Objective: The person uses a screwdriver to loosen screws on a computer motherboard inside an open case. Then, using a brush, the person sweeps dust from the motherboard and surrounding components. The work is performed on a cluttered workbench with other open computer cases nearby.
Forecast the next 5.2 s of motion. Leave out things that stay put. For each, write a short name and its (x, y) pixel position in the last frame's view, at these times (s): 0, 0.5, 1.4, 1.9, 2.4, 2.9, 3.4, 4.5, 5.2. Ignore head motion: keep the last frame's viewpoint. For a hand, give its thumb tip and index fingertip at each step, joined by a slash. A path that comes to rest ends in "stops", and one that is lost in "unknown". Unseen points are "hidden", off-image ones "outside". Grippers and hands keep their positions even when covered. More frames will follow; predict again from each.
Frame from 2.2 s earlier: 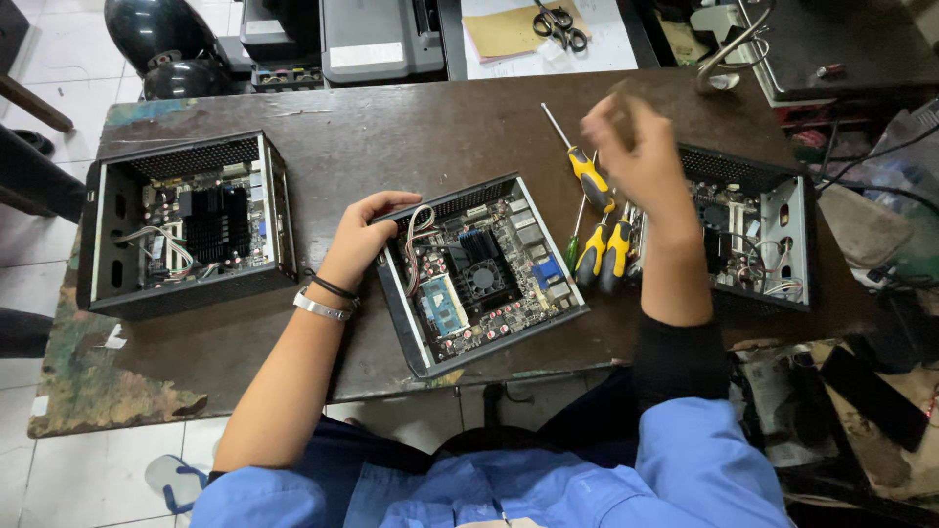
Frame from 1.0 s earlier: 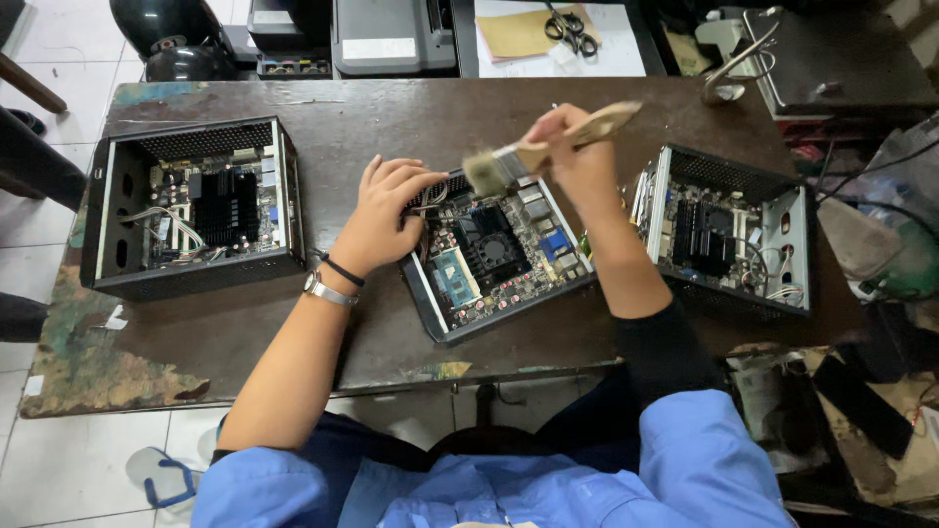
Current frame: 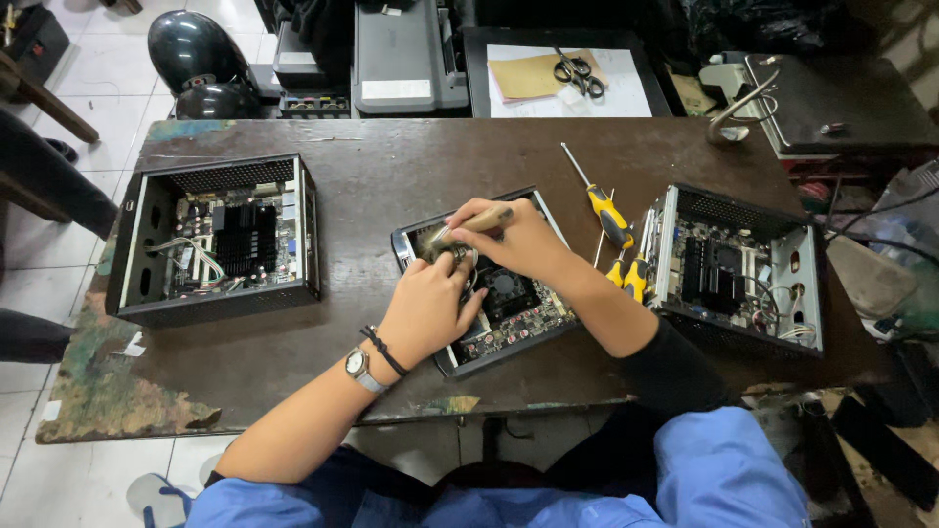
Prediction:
wooden-handled paintbrush: (469, 229) (475, 237) (506, 232) (535, 211) (525, 211) (515, 218) (511, 224) (521, 217) (532, 212)
open black computer case with motherboard: (490, 282) (486, 279) (501, 282) (509, 285) (506, 280) stops
left hand: (481, 295)/(472, 259) (472, 290)/(471, 269) (475, 284)/(464, 259) (459, 252)/(472, 229) (462, 251)/(443, 256) (470, 260)/(443, 265) stops
right hand: (456, 231)/(450, 229) (463, 247)/(451, 236) (496, 235)/(488, 235) (526, 211)/(520, 200) (513, 218)/(512, 215) (506, 220)/(503, 220) (500, 226)/(500, 221) (513, 218)/(509, 213) (525, 202)/(527, 213)

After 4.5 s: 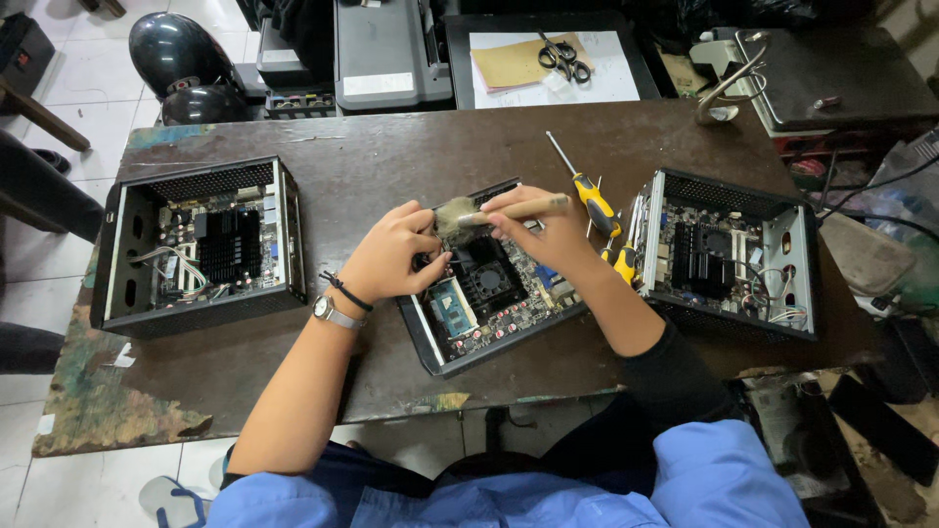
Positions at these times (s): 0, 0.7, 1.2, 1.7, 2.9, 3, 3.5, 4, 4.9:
wooden-handled paintbrush: (499, 214) (510, 208) (513, 205) (501, 220) (531, 241) (546, 247) (498, 295) (515, 283) (508, 272)
right hand: (491, 216)/(487, 210) (502, 199)/(505, 209) (504, 207)/(504, 215) (491, 223)/(487, 227) (515, 223)/(515, 251) (515, 229)/(524, 264) (496, 293)/(482, 302) (494, 284)/(495, 302) (491, 273)/(490, 288)

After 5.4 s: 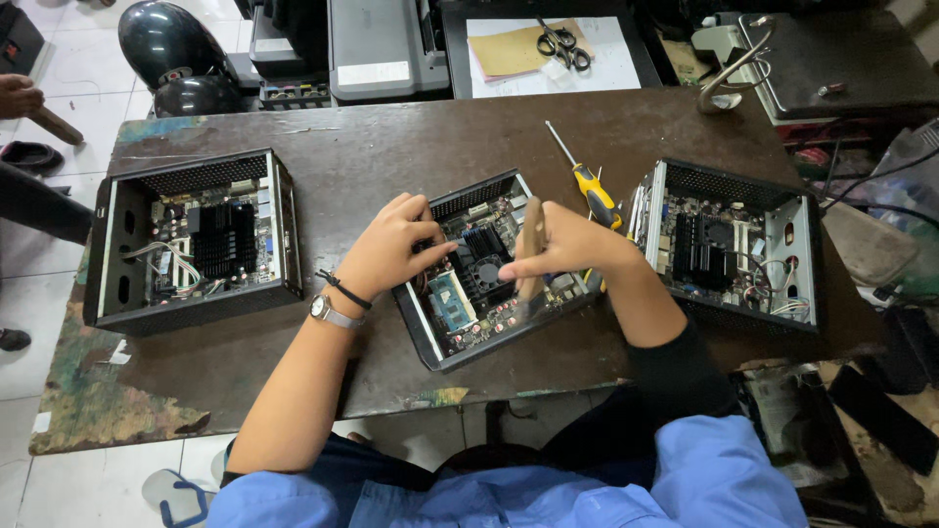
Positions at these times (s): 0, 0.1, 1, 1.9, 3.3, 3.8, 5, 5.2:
wooden-handled paintbrush: (530, 255) (532, 251) (525, 237) (549, 248) (544, 235) (547, 228) (543, 234) (550, 243)
right hand: (501, 278)/(512, 281) (503, 264)/(516, 269) (495, 233)/(510, 252) (513, 279)/(544, 287) (506, 230)/(530, 243) (509, 223)/(535, 243) (500, 233)/(521, 247) (507, 244)/(539, 271)

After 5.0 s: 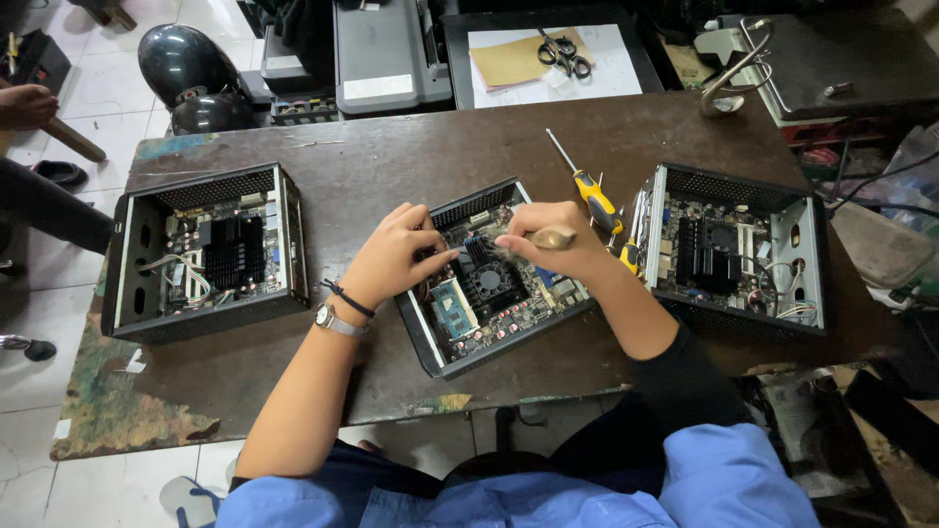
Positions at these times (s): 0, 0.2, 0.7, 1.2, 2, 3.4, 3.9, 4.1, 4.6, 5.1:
wooden-handled paintbrush: (540, 239) (547, 248) (559, 247) (544, 258) (545, 258) (551, 249) (553, 237) (547, 244) (559, 230) (550, 241)
right hand: (497, 239)/(519, 253) (504, 250)/(537, 276) (522, 238)/(559, 273) (495, 251)/(530, 267) (514, 268)/(544, 281) (533, 233)/(532, 267) (552, 210)/(528, 239) (528, 222)/(523, 254) (557, 204)/(532, 239) (537, 218)/(524, 254)

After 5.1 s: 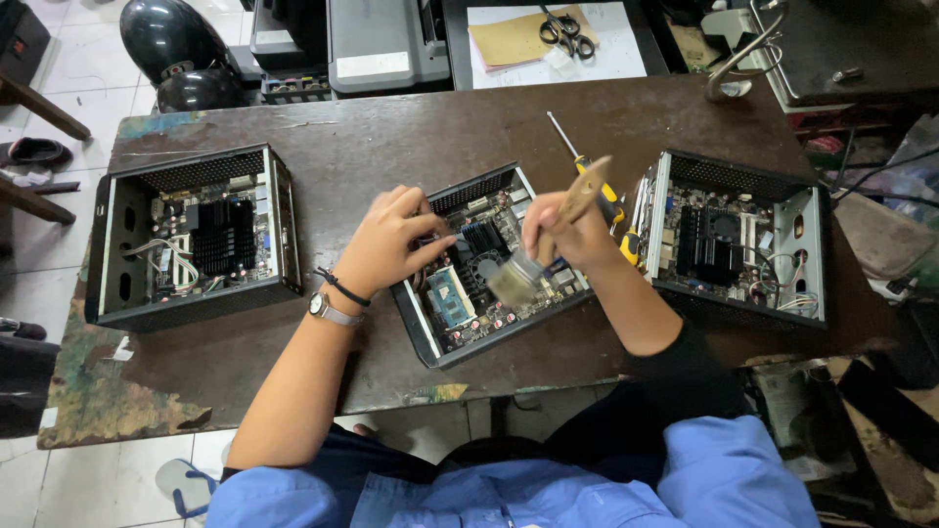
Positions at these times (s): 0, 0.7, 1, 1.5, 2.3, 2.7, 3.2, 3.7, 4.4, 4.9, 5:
wooden-handled paintbrush: (552, 230) (581, 212) (574, 217) (535, 223) (539, 214) (529, 223) (528, 219) (589, 186) (533, 220) (547, 214) (537, 230)
left hand: (453, 242)/(439, 237) (475, 291)/(484, 270) (478, 298)/(491, 269) (474, 292)/(479, 280) (473, 289)/(483, 280) (472, 289)/(476, 280) (472, 287)/(478, 278) (471, 285)/(482, 265) (471, 279)/(475, 271) (476, 279)/(475, 274) (474, 278)/(466, 274)
right hand: (538, 206)/(524, 242) (593, 173)/(555, 214) (571, 180)/(544, 222) (489, 258)/(486, 240) (492, 225)/(493, 216) (491, 253)/(483, 250) (492, 253)/(485, 244) (535, 174)/(525, 180) (492, 236)/(484, 240) (503, 219)/(501, 217) (489, 244)/(485, 242)

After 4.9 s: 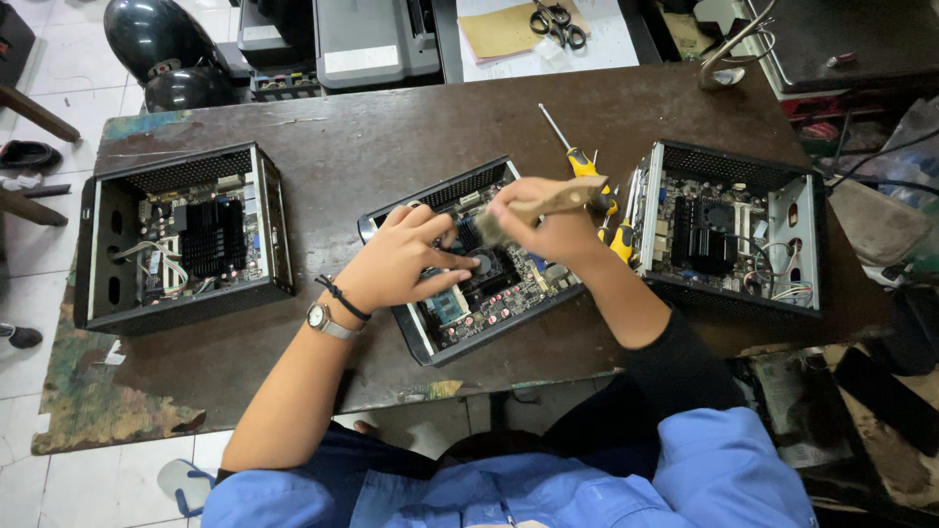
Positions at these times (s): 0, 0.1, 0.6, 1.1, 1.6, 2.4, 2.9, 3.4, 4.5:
wooden-handled paintbrush: (538, 207) (528, 223) (525, 214) (522, 219) (522, 225) (520, 223) (523, 215) (534, 211) (525, 215)
left hand: (468, 275)/(467, 270) (466, 274)/(458, 270) (466, 269)/(460, 264) (471, 284)/(466, 278) (469, 283)/(463, 275) (465, 272)/(459, 270) (466, 272)/(465, 268) (466, 271)/(471, 250) (465, 303)/(478, 272)
right hand: (494, 214)/(492, 211) (481, 239)/(476, 237) (481, 224)/(480, 218) (485, 230)/(481, 224) (480, 250)/(477, 249) (483, 242)/(478, 234) (485, 238)/(479, 234) (489, 203)/(486, 203) (485, 248)/(483, 242)

